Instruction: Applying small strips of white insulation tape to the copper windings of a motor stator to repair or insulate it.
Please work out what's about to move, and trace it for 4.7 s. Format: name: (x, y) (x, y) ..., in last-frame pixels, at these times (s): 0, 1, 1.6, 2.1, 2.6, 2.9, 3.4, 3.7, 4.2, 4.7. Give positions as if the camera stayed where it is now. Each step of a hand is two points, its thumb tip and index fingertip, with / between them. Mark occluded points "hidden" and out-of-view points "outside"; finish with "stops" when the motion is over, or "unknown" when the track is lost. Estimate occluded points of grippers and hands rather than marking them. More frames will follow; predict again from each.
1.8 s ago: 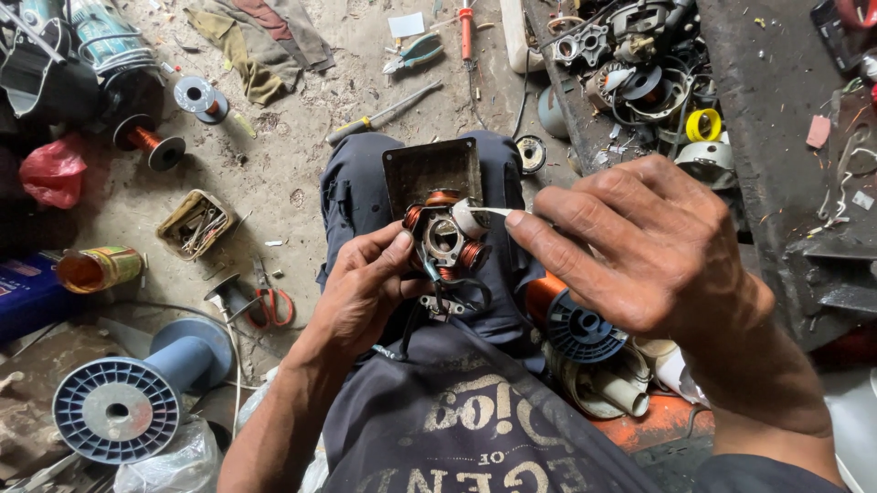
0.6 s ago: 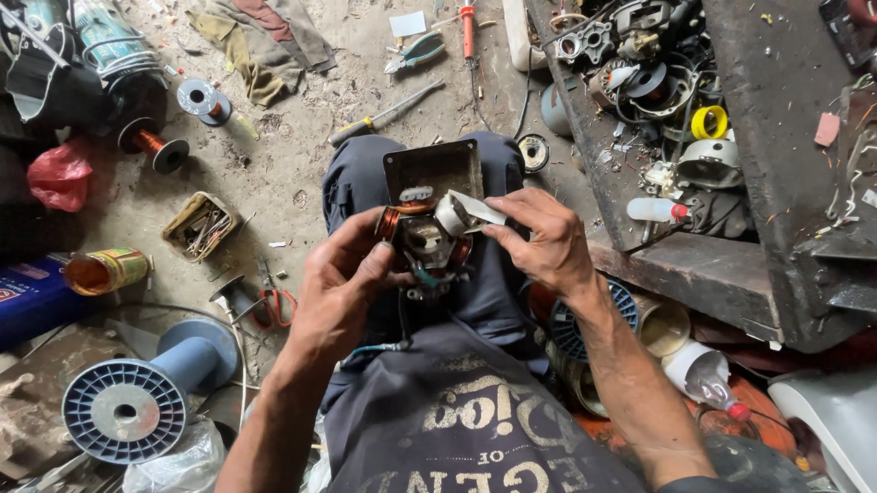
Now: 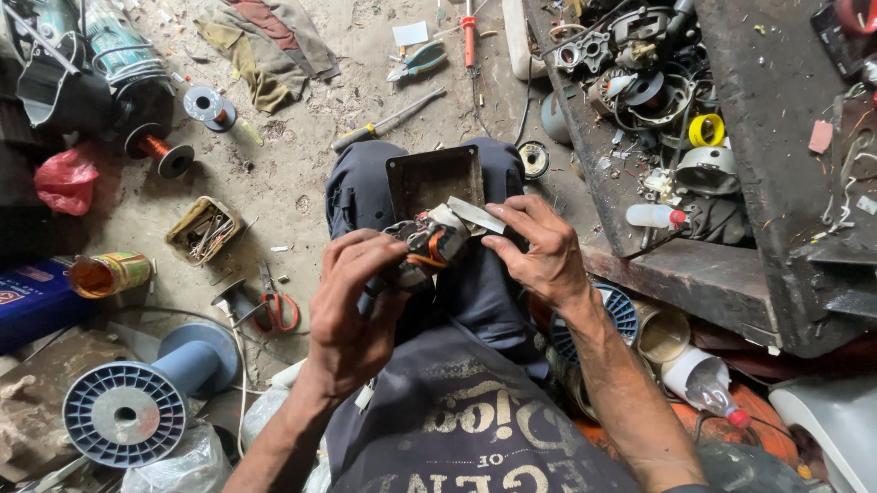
motor stator with copper windings and cable: (425, 245) (437, 248) (436, 249) (436, 255) (440, 228) (441, 232) (432, 231) (417, 218) stops
strip of white insulation tape: (476, 215) (473, 219) (455, 221) (452, 226) (460, 211) (476, 228) (474, 216) (474, 215) (483, 199) (472, 218)
left hand: (415, 279)/(403, 243) (426, 280)/(456, 257) (418, 281)/(443, 264) (401, 287)/(419, 272) (433, 239)/(441, 257) (435, 233)/(441, 256) (419, 228)/(419, 250) (394, 213)/(397, 235) (396, 207)/(402, 229) (399, 208)/(407, 232)
right hand: (485, 235)/(487, 208) (487, 242)/(500, 204) (450, 278)/(445, 253) (438, 300)/(446, 264) (445, 280)/(451, 239) (441, 290)/(450, 242) (475, 244)/(486, 206) (475, 232)/(485, 207) (504, 192)/(508, 193) (492, 208)/(498, 212)

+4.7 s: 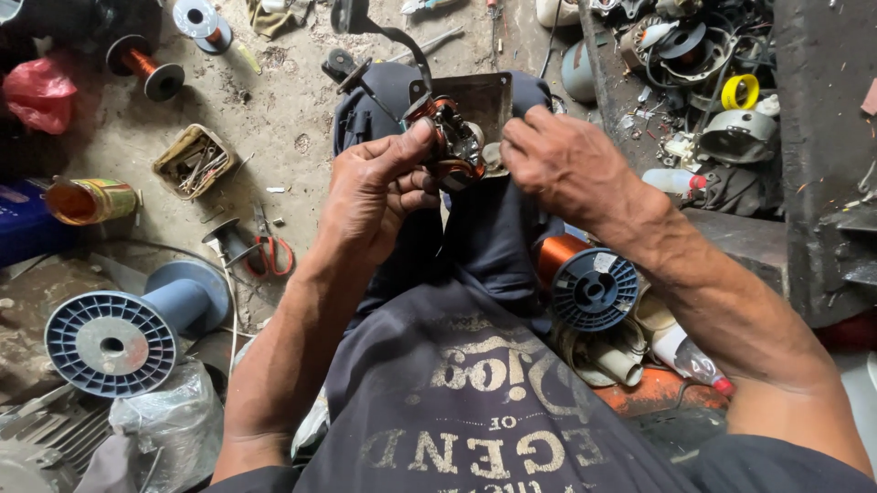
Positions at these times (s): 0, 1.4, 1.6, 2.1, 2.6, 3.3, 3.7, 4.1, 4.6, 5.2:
strip of white insulation tape: (493, 155) (494, 147) (490, 160) (481, 153) (481, 145) (490, 159) (525, 128) (502, 131) stops
left hand: (423, 128)/(427, 159) (416, 117)/(428, 145) (415, 118)/(428, 146) (410, 107)/(423, 137) (414, 107)/(427, 138) (406, 116)/(420, 141) (421, 130)/(428, 151) (431, 134)/(439, 156) stops
right hand: (516, 145)/(521, 151) (515, 144)/(512, 150) (515, 153)/(510, 159) (487, 146)/(490, 163) (493, 144)/(493, 153) (508, 158)/(503, 159) (557, 139)/(562, 118) (541, 139)/(535, 123) (539, 146)/(535, 127) (542, 144)/(539, 130)

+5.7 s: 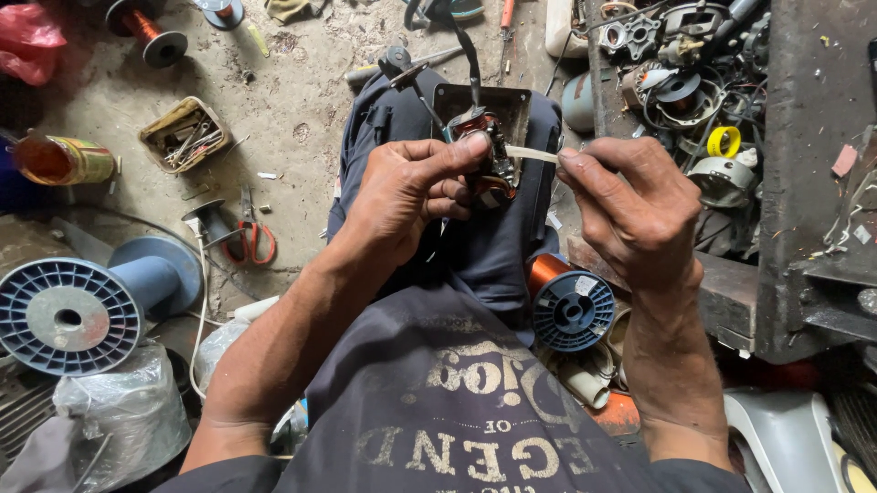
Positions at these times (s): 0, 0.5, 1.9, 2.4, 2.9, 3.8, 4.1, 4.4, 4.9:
motor stator with copper windings and cable: (482, 159) (483, 159) (482, 160) (473, 166) (484, 169) (480, 137) (478, 139) stops
strip of white insulation tape: (532, 155) (531, 156) (527, 158) (580, 150) (551, 160) (529, 139) (505, 156) (504, 159) (495, 142)
left hand: (473, 146)/(470, 167) (472, 147)/(471, 167) (473, 154)/(468, 173) (476, 164)/(452, 186) (493, 171)/(465, 190) (468, 132)/(446, 154) stops
right hand: (566, 170)/(565, 154) (566, 171)/(564, 155) (578, 168)/(560, 157) (605, 161)/(617, 151) (565, 173)/(571, 155) (550, 144)/(553, 138) (536, 148)/(536, 168) (530, 151)/(532, 171) (493, 175)/(495, 193)

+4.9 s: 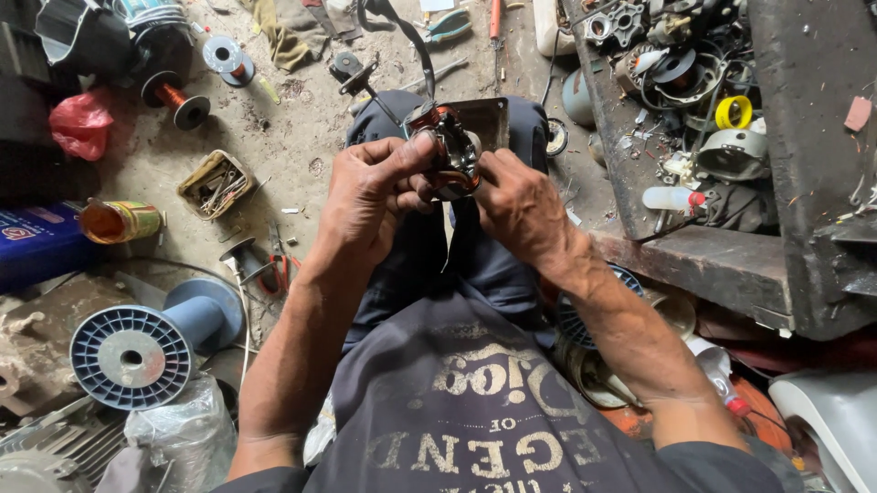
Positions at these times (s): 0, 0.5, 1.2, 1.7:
strip of white insulation tape: (474, 144) (476, 138) (490, 161) (491, 179)
right hand: (477, 176)/(482, 195) (493, 143)/(490, 150) (513, 153)/(509, 164) (505, 185)/(502, 182)

